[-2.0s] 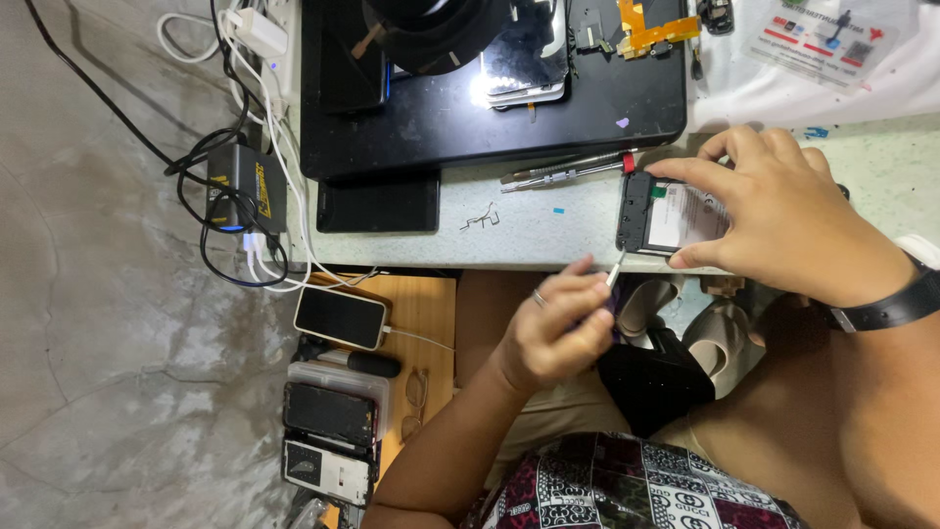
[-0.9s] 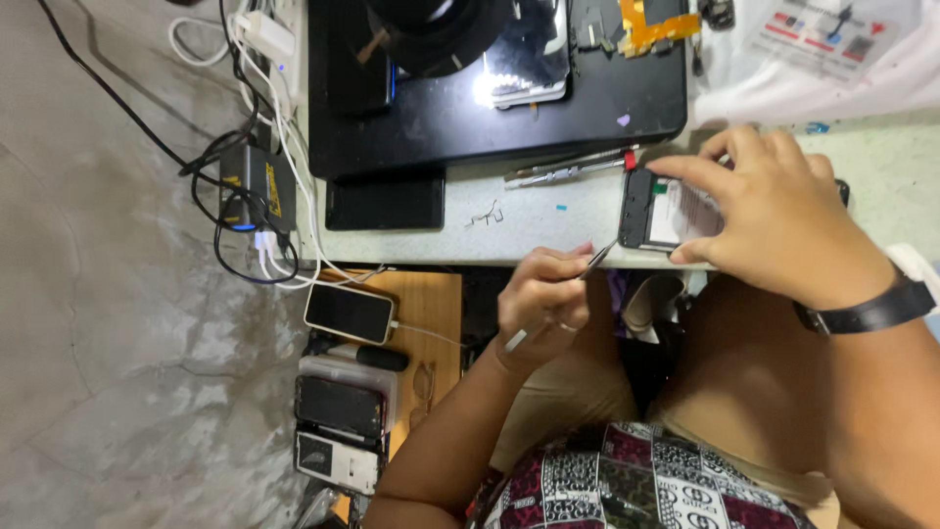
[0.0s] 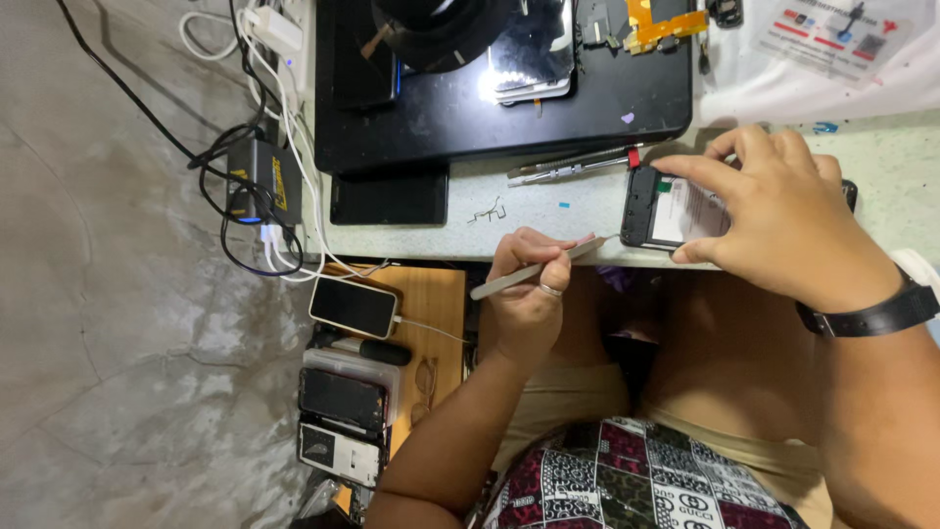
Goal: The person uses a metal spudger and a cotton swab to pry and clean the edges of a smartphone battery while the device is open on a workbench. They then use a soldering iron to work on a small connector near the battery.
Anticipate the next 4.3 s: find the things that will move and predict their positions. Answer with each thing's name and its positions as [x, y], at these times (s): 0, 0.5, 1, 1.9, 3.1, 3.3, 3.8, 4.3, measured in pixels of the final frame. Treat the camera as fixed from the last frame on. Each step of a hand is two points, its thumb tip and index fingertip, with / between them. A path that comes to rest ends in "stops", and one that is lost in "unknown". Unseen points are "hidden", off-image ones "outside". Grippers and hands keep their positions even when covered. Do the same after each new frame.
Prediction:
curved metal tweezers: [540, 267] [556, 293] [552, 296] [578, 319] [558, 305] [560, 300] [587, 302] [587, 328]
left hand: [561, 257]/[552, 259] [584, 293]/[577, 277] [580, 301]/[565, 283] [612, 293]/[602, 287] [598, 275]/[576, 283] [599, 277]/[582, 277] [608, 291]/[598, 290] [615, 300]/[593, 315]

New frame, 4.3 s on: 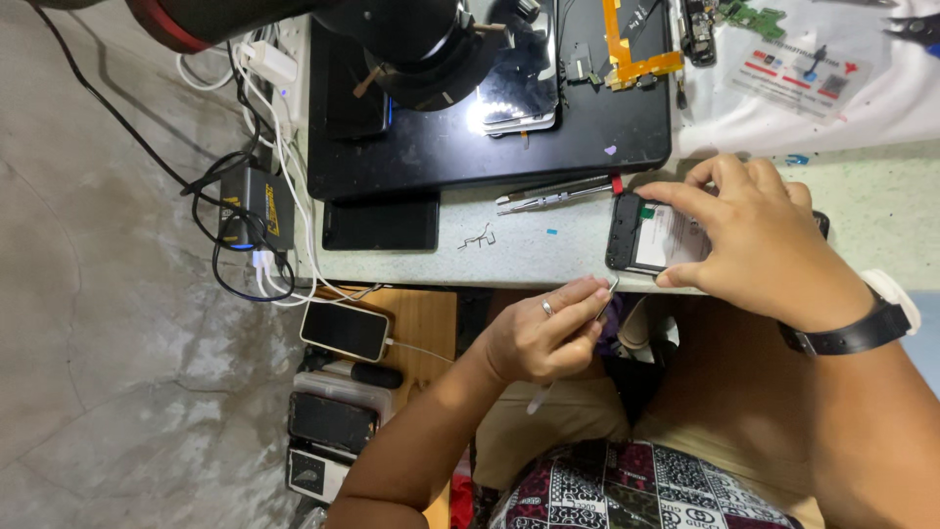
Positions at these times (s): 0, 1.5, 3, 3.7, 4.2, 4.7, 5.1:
curved metal tweezers: [573, 344] [570, 210] [589, 199] stops
left hand: [598, 316]/[578, 331] [549, 234]/[550, 196] [749, 93]/[743, 81] [719, 107]/[717, 89] outside outside [575, 240]/[577, 228]

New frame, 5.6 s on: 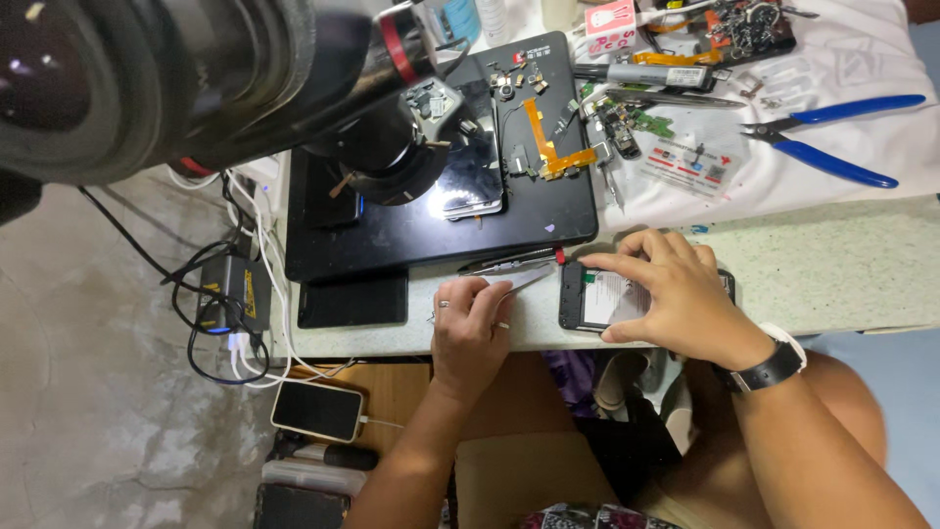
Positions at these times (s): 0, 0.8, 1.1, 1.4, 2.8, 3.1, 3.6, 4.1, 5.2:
curved metal tweezers: [499, 295] [491, 299] [484, 325] [455, 303] [500, 374] [500, 375] [532, 392] [533, 397] [510, 381]
left hand: [506, 302]/[506, 286] [500, 297]/[507, 281] [494, 306]/[496, 300] [452, 299]/[438, 281] [531, 352]/[520, 354] [532, 352]/[520, 356] [555, 385]/[533, 403] [553, 384]/[536, 393] [543, 358]/[533, 363]

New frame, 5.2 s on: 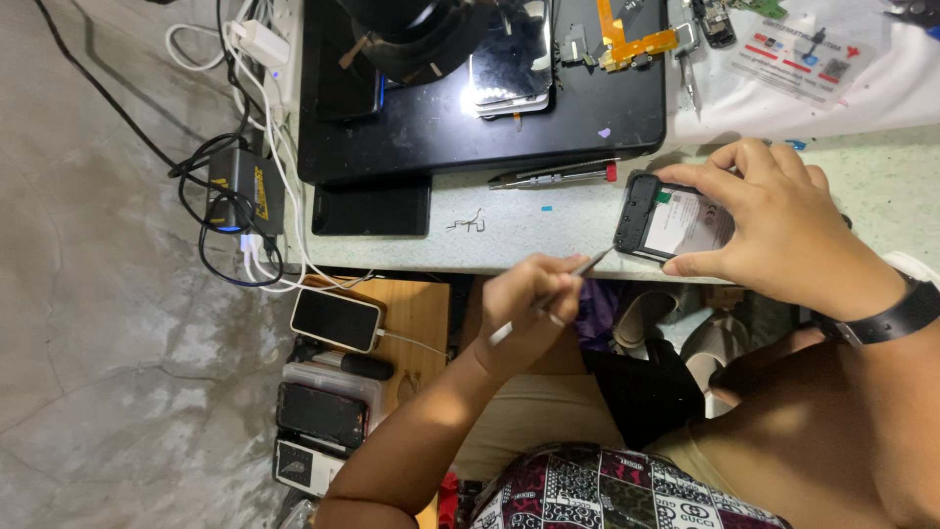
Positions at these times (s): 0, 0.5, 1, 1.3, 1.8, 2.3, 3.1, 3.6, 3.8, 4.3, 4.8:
curved metal tweezers: [549, 297] [531, 260] [552, 304] [530, 260] [550, 301] [533, 244] [539, 277] [548, 295] [573, 329] [577, 321] [545, 295]
left hand: [579, 285]/[568, 290] [560, 248]/[547, 249] [582, 285]/[563, 289] [565, 254]/[553, 257] [591, 283]/[573, 287] [567, 242]/[553, 243] [579, 271]/[566, 271] [590, 279]/[567, 283] [598, 311]/[587, 311] [595, 313]/[587, 313] [584, 289]/[572, 285]

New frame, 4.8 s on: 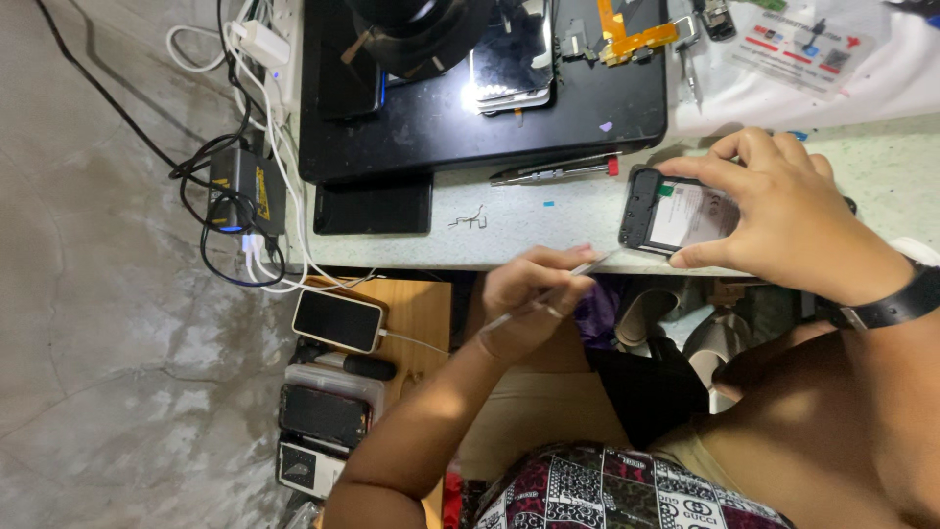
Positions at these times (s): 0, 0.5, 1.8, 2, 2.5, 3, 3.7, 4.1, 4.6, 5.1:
curved metal tweezers: [548, 291] [557, 300] [541, 209] [553, 205] [547, 195] stops
red-capped precision screwdriver: [558, 173] [558, 173] [558, 173] [558, 173] [561, 180] [567, 192] [550, 168] [582, 228] [629, 230] [625, 216]
left hand: [587, 285]/[575, 281] [593, 283]/[583, 279] [502, 224]/[508, 218] [508, 212]/[516, 191] [553, 196]/[557, 176] [564, 198]/[561, 182] [556, 179]/[528, 145] [594, 237]/[568, 201] [619, 248]/[639, 213] [628, 233]/[621, 192]

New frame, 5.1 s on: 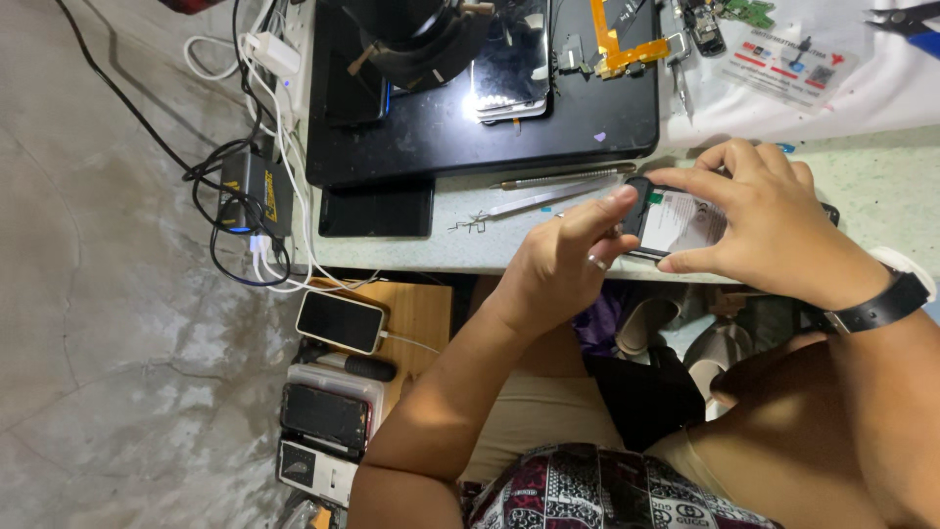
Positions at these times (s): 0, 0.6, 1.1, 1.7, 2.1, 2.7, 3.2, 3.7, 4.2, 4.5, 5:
red-capped precision screwdriver: [617, 217] [616, 220] [565, 238] [594, 240] [582, 237] [556, 258] [539, 243] [586, 282] [541, 238] [544, 239] [512, 212]
left hand: [622, 236]/[612, 194] [626, 243]/[612, 207] [593, 243]/[541, 211] [599, 247]/[591, 218] [591, 245]/[571, 212] [586, 258]/[528, 250] [562, 243]/[497, 223] [599, 275]/[568, 276] [562, 238]/[501, 213] [567, 240]/[507, 212] [548, 219]/[500, 167]

